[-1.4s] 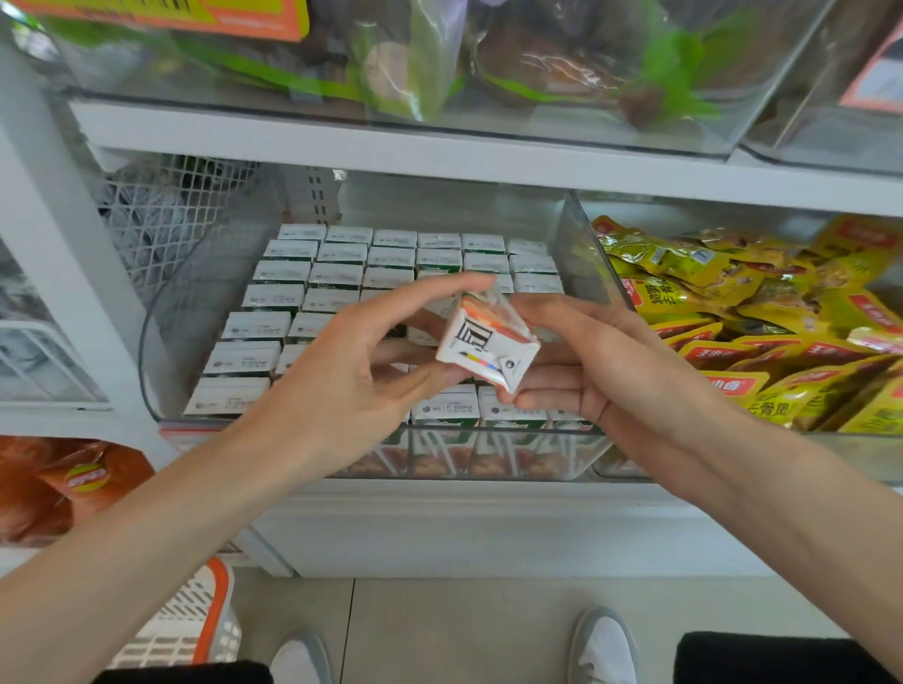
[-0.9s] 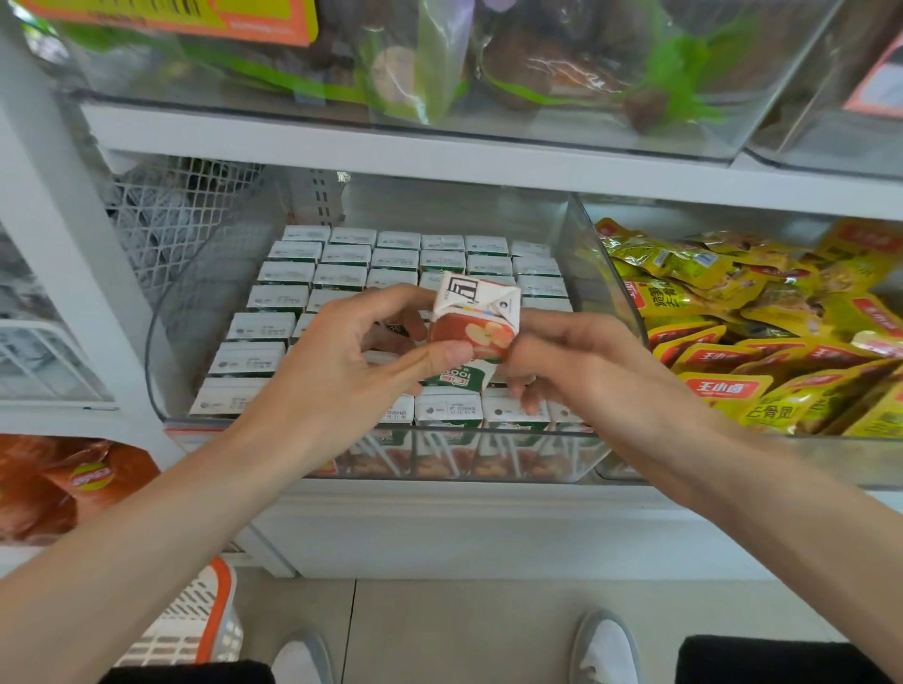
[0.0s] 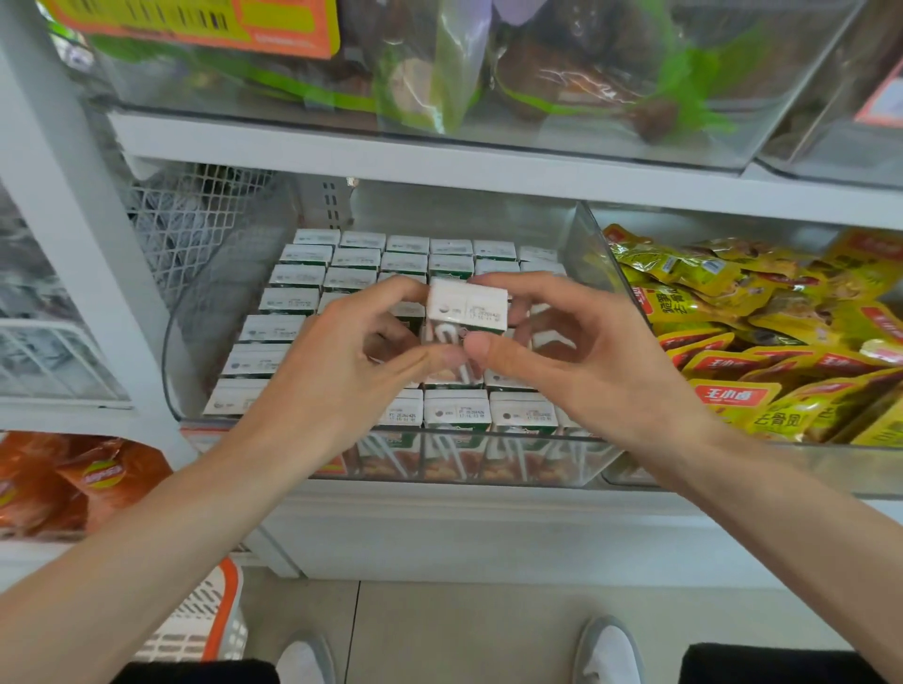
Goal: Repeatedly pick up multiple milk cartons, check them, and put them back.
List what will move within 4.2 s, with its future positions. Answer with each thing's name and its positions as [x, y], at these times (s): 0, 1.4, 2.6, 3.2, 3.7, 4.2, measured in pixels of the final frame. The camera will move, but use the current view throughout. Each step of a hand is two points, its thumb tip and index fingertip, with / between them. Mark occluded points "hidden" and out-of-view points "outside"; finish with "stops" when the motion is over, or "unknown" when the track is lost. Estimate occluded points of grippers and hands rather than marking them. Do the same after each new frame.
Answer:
apple juice carton: [466, 324] [398, 339] hidden hidden hidden hidden
apple juice carton: hidden [447, 339] [476, 337] [495, 345] [493, 336] [489, 321]
left hand: [476, 350]/[462, 301] [392, 340]/[404, 321] [471, 323]/[483, 287] [468, 342]/[483, 298] [477, 329]/[504, 325] [462, 319]/[462, 308]
right hand: [477, 342]/[476, 293] [455, 344]/[451, 326] [508, 309]/[504, 279] [522, 351]/[511, 357] [511, 361]/[528, 331] [506, 355]/[494, 321]

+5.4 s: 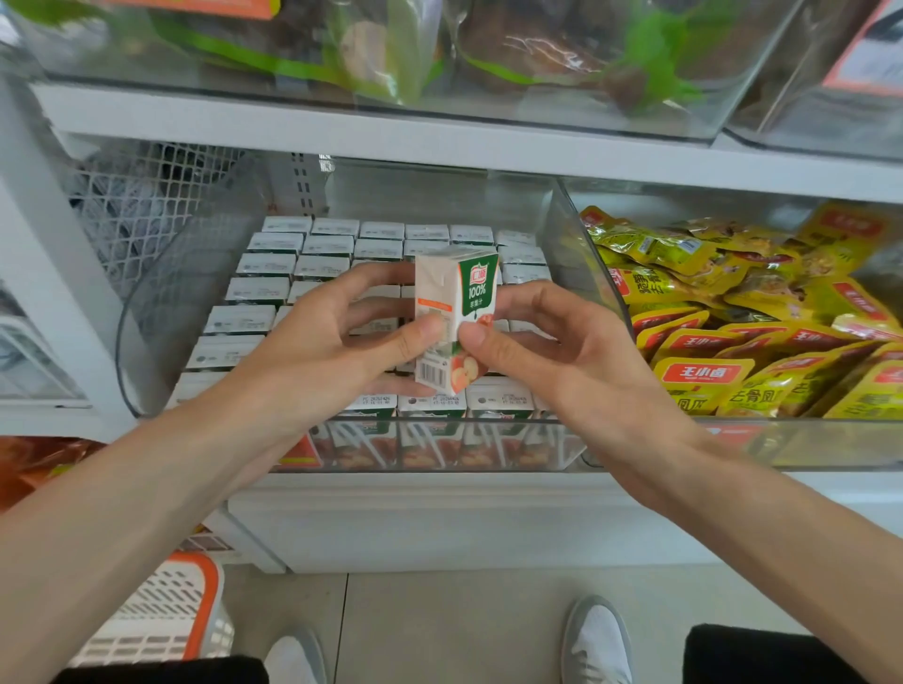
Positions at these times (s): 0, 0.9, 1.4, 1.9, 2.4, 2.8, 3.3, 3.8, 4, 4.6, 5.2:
apple juice carton: [454, 319] [448, 319] [457, 318] [481, 298] [449, 302] [445, 283] [434, 292] [427, 325] [427, 325] [427, 325] hidden
apple juice carton: hidden hidden hidden hidden hidden [481, 325] [481, 325] [481, 325] [481, 325] [494, 291] [475, 332]
left hand: [435, 327]/[432, 273] [446, 345]/[448, 291] [445, 328]/[434, 248] [431, 292]/[466, 249] [445, 350]/[432, 279] [407, 334]/[388, 267] [369, 341]/[381, 298] [384, 344]/[395, 312] [387, 348]/[403, 318] [416, 324]/[421, 282] [460, 316]/[475, 302]
right hand: [473, 339]/[480, 320] [467, 352]/[461, 309] [480, 324]/[488, 262] [507, 282]/[469, 316] [463, 321]/[476, 260] [463, 288]/[464, 238] [449, 280]/[447, 240] [468, 326]/[451, 301] [491, 328]/[480, 306] [508, 276]/[506, 247] [504, 328]/[523, 297]

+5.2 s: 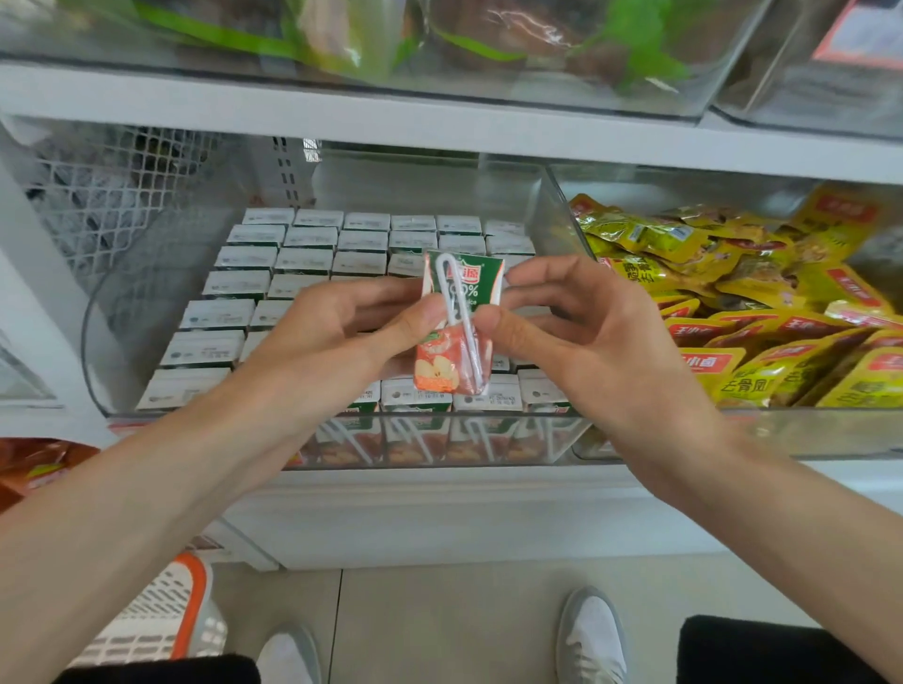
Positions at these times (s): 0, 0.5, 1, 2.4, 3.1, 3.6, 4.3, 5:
apple juice carton: [457, 323] [451, 324] [443, 307] [438, 302] [440, 297] [443, 309] [450, 302] [448, 295]
left hand: [441, 307]/[458, 293] [417, 323]/[435, 292] [424, 288]/[437, 280] [416, 321]/[407, 271] [401, 307]/[410, 266] [442, 323]/[438, 291] [425, 298]/[429, 228] [431, 308]/[422, 214]
right hand: [487, 319]/[508, 287] [499, 314]/[493, 314] [463, 338]/[477, 288] [466, 317]/[472, 304] [474, 330]/[465, 302] [463, 338]/[473, 289] [489, 287]/[491, 258] [475, 288]/[487, 243]

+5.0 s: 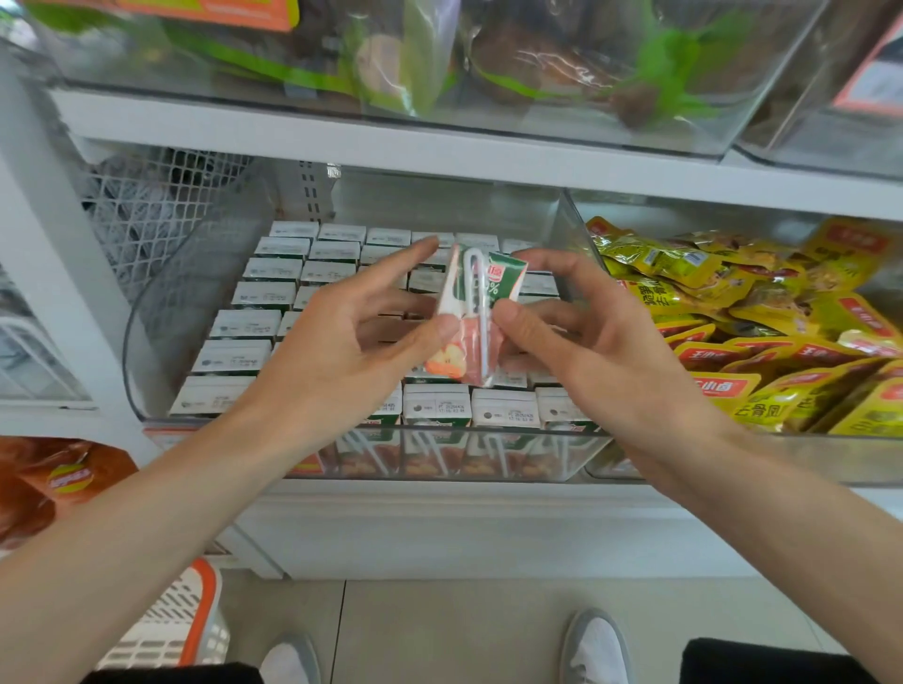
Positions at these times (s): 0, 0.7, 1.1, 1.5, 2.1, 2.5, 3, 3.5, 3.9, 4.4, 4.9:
apple juice carton: [474, 315] [492, 287] [495, 300] [497, 336] [497, 336] [497, 336] hidden hidden hidden hidden hidden
orange juice carton: hidden hidden [542, 335] [542, 335] [546, 335] [559, 312] [466, 302] [437, 319] [449, 314] [455, 328] [466, 335]
left hand: [458, 326]/[450, 236] [501, 300]/[503, 237] [508, 296]/[508, 255] [504, 348]/[498, 307] [537, 357]/[546, 320] [558, 328]/[555, 298] [463, 271]/[456, 244] [395, 323]/[415, 289] [418, 320]/[422, 258] [441, 321]/[458, 307] [439, 328]/[452, 312]
right hand: [499, 308]/[511, 265] [550, 326]/[538, 263] [574, 312]/[544, 306] [573, 317]/[544, 303] [549, 393]/[556, 403] [549, 392]/[554, 401] [512, 342]/[518, 300] [468, 338]/[473, 319] [478, 347]/[473, 337] [462, 364]/[473, 326] [485, 349]/[476, 325]

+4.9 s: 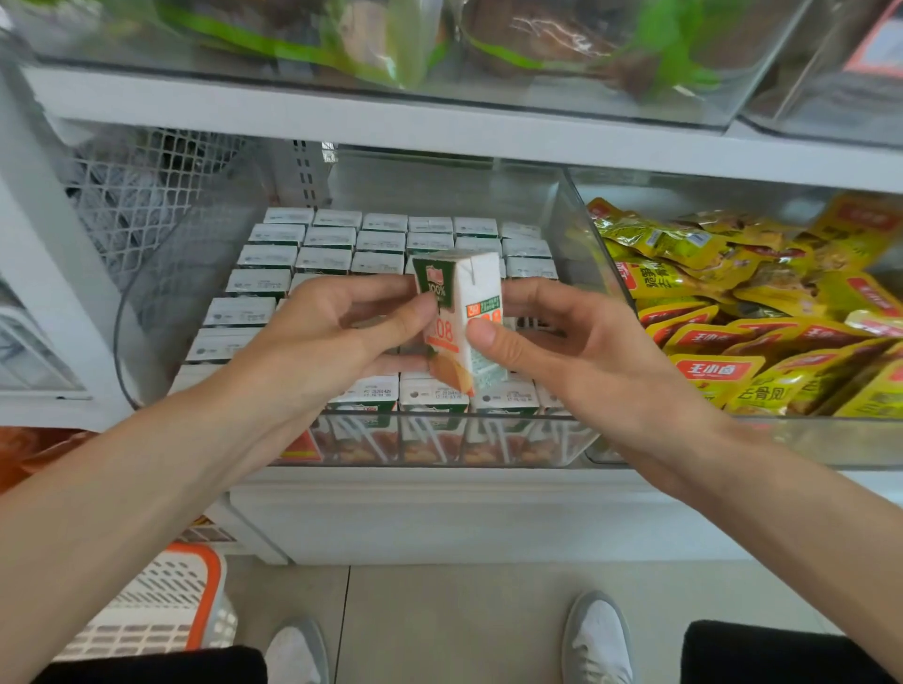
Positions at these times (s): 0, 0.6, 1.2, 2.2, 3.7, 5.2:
orange juice carton: [460, 319] [460, 303] [464, 306] [468, 298] [458, 308] [538, 323]
left hand: [433, 312]/[448, 297] [438, 294]/[435, 297] [444, 326]/[437, 277] [453, 340]/[452, 275] [486, 287]/[486, 240] [527, 297]/[536, 278]
right hand: [481, 333]/[472, 309] [490, 313]/[485, 289] [503, 309]/[482, 306] [477, 346]/[472, 286] [483, 316]/[489, 242] [513, 381]/[509, 385]

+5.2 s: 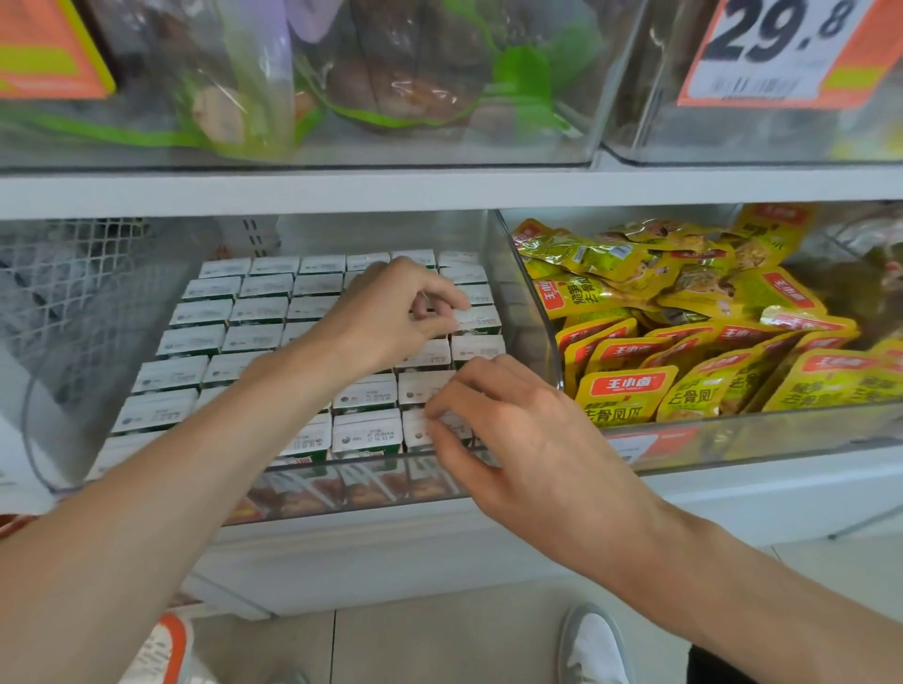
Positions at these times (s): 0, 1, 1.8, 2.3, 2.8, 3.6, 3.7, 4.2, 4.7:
apple juice carton: [477, 317] [475, 318] [377, 331] [357, 351] [353, 352] [356, 351] [357, 351] [368, 349] [360, 353]
left hand: [461, 326]/[470, 305] [472, 334]/[465, 306] [376, 303]/[357, 264] [303, 324]/[337, 317] [323, 350]/[350, 338] [327, 369]/[329, 333] [334, 366]/[343, 335] [326, 362]/[343, 325] [346, 355]/[371, 332]
right hand: [440, 417]/[440, 419] [441, 418]/[441, 418] [426, 397]/[431, 340] [388, 357]/[392, 337] [397, 361]/[386, 349] [391, 361]/[376, 345] [384, 356]/[380, 330] [395, 365]/[403, 350] [365, 386]/[376, 335]

